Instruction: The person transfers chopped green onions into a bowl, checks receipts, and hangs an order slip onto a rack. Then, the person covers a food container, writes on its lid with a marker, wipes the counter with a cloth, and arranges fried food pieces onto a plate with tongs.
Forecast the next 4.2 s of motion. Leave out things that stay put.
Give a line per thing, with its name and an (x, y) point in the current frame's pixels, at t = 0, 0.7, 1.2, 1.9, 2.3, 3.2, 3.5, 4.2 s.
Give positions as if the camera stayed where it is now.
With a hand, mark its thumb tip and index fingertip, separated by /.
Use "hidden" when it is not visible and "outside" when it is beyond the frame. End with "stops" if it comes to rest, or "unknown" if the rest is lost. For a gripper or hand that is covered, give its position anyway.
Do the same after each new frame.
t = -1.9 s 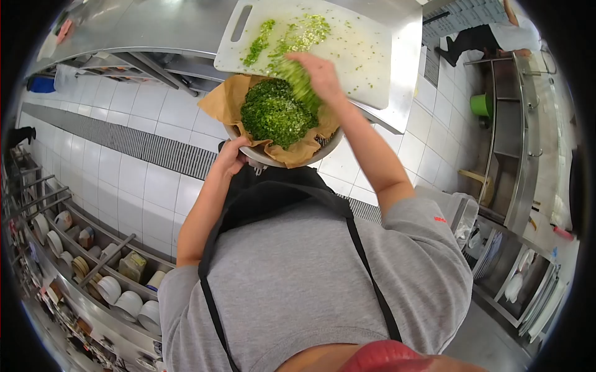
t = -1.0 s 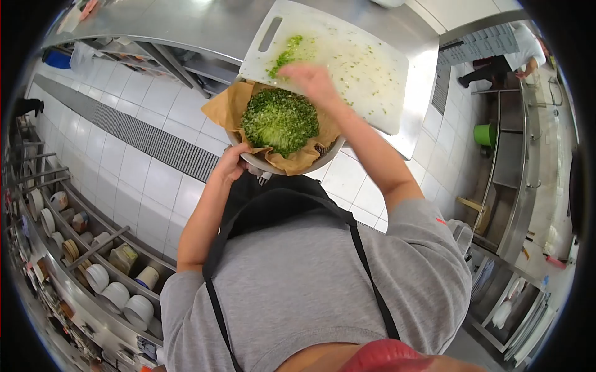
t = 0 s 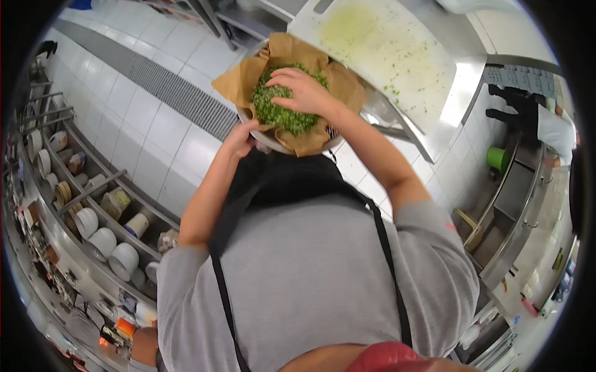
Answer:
paper-lined metal bowl: (291, 99) (210, 90) outside outside outside stops
chopped green onions: (289, 100) (209, 91) outside outside stops
beige cloth: hidden hidden (170, 72) (236, 10) (173, 12) outside stops
left hand: (260, 124)/(265, 116) (183, 140)/(189, 130) (137, 43)/(143, 41) outside (176, 4)/outside outside outside unknown
right hand: (278, 99)/(271, 86) (181, 67)/(172, 64) outside outside outside outside outside outside

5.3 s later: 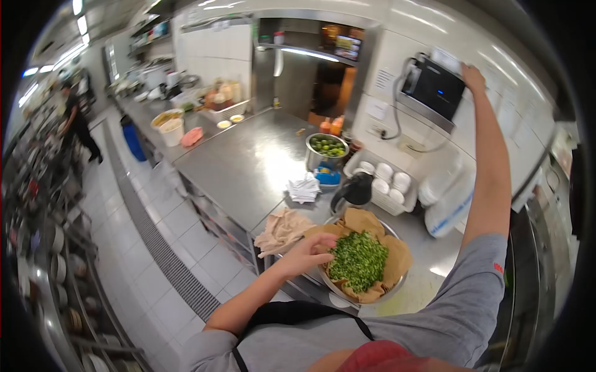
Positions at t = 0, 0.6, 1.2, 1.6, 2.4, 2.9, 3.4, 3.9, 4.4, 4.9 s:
printed order slip: (447, 61) (179, 121) (111, 172) (117, 129) (180, 51) (202, 31) (191, 34) (196, 31) (165, 41) hidden
printed order slip: hidden hidden (109, 175) (99, 139) (117, 113) (123, 114) (124, 115) (125, 117) (122, 107) (97, 123)
printed order slip: hidden hidden hidden (90, 149) (107, 110) (120, 107) (127, 110) (125, 111) (124, 101) (92, 120)
left hand: (331, 256)/(335, 241) (181, 219)/(201, 217) (102, 175)/(110, 171) (95, 139)/(100, 135) (115, 113)/(118, 112) (121, 113)/(123, 112) (123, 115)/(125, 115) (124, 116)/(126, 116) (120, 107)/(123, 106) (96, 123)/(98, 123)
right hand: (459, 62)/(466, 67) (176, 124)/(180, 125) (127, 172)/(129, 171) (133, 126)/(135, 124) (190, 54)/(195, 53) (211, 32)/(214, 32) (201, 35)/(204, 32) (204, 29)/(209, 25) (128, 96)/(129, 103) (95, 118)/(94, 121)

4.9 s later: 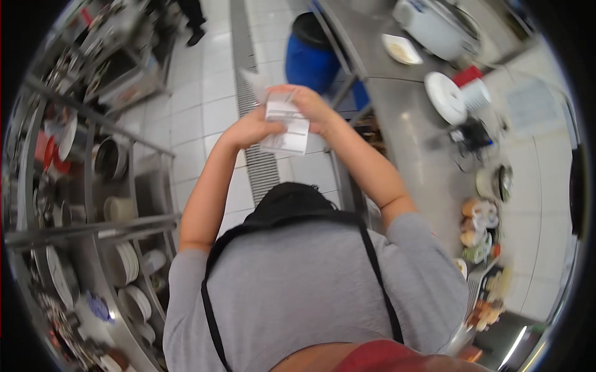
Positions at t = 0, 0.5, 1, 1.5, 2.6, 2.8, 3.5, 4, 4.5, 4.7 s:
printed order slip: (286, 127) (200, 4) (134, 2) outside hidden hidden hidden hidden hidden hidden
printed order slip: (255, 86) (192, 55) (121, 86) (96, 62) (86, 43) (87, 54) (135, 234) (230, 370) outside outside
left hand: (282, 132)/(288, 118) (187, 59)/(188, 59) (120, 85)/(119, 85) (95, 64)/(91, 64) (89, 36)/(81, 48) (91, 45)/(82, 60) (166, 219)/(173, 235) (233, 364)/(235, 362) outside outside/(295, 371)
right hand: (279, 92)/(265, 93) outside/(198, 5) outside/(133, 3) unknown

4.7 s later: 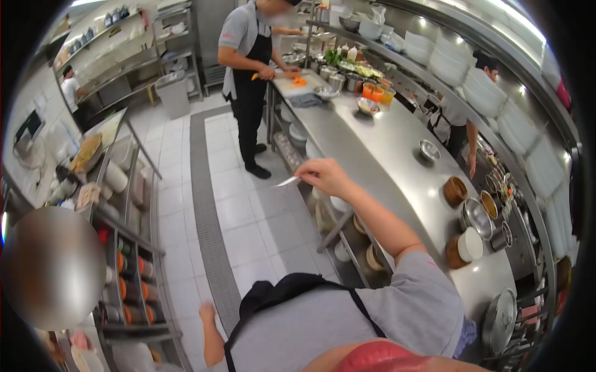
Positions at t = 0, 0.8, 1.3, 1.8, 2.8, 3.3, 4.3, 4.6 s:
printed order slip: (288, 181) outside outside outside hidden hidden hidden hidden
white plate of fried squares: (69, 235) (69, 235) (69, 235) (69, 235) (69, 235) (69, 235) (66, 268) (66, 294)
left hand: (213, 303)/(212, 302) (201, 176)/(202, 177) (221, 204)/(222, 207) (223, 201)/(225, 204) (220, 220)/(222, 225) (225, 284)/(228, 286) (122, 360)/(126, 360) (87, 369)/(93, 369)
right hand: (304, 176)/(302, 174) outside/(362, 2) outside outside (294, 6)/(294, 3) (131, 126)/(127, 128) (68, 250)/(69, 250) (67, 276)/(66, 275)

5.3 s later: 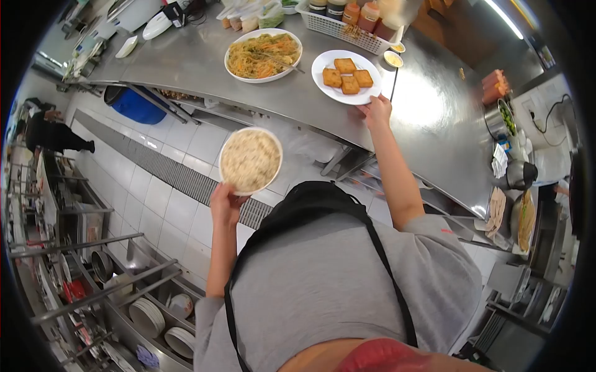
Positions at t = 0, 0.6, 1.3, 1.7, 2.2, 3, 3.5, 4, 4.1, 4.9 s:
white plate of fried squares: (346, 76) (341, 63) stops
white tub of fried rice: (250, 161) (197, 219) (137, 168) (118, 145) (101, 119) (164, 49) (197, 32) stops
white plate of noodles: (264, 55) (264, 55) (200, 57) (142, 68) (121, 65) (126, 53) stops
left hand: (233, 185)/(236, 179) (198, 244)/(196, 234) (133, 191)/(135, 183) (113, 162)/(115, 157) (93, 132)/(96, 128) (145, 55)/(146, 55) (174, 36)/(176, 37) (169, 46)/(173, 47) (167, 44)/(171, 46) (115, 94)/(120, 90)
right hand: (370, 96)/(371, 90) (321, 68)/(320, 66) (221, 58)/(221, 60) (154, 68)/(157, 68) (127, 66)/(130, 67) (221, 12)/(224, 13) (226, 4)/(229, 5) (237, 1)/(241, 2) outside (96, 94)/(89, 84)

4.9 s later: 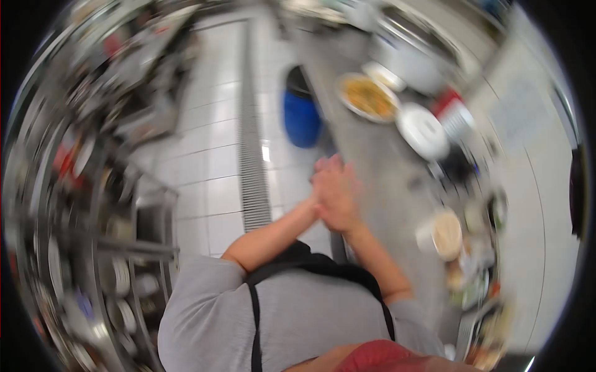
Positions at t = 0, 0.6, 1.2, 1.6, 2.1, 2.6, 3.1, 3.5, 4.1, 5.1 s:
metal serving spoon: hidden hidden (29, 175) (29, 175) (28, 174) (81, 168) (361, 171) (459, 230) (461, 239) (21, 181)
left hand: (326, 173)/(334, 172) (132, 259)/(123, 254) (136, 274)/(136, 278) (124, 259)/(123, 261) (116, 272)/(114, 271) unknown
right hand: (333, 217)/(346, 179) (76, 222)/(76, 223) (28, 169)/(28, 168) (28, 167)/(28, 169) (28, 158)/(29, 157) unknown

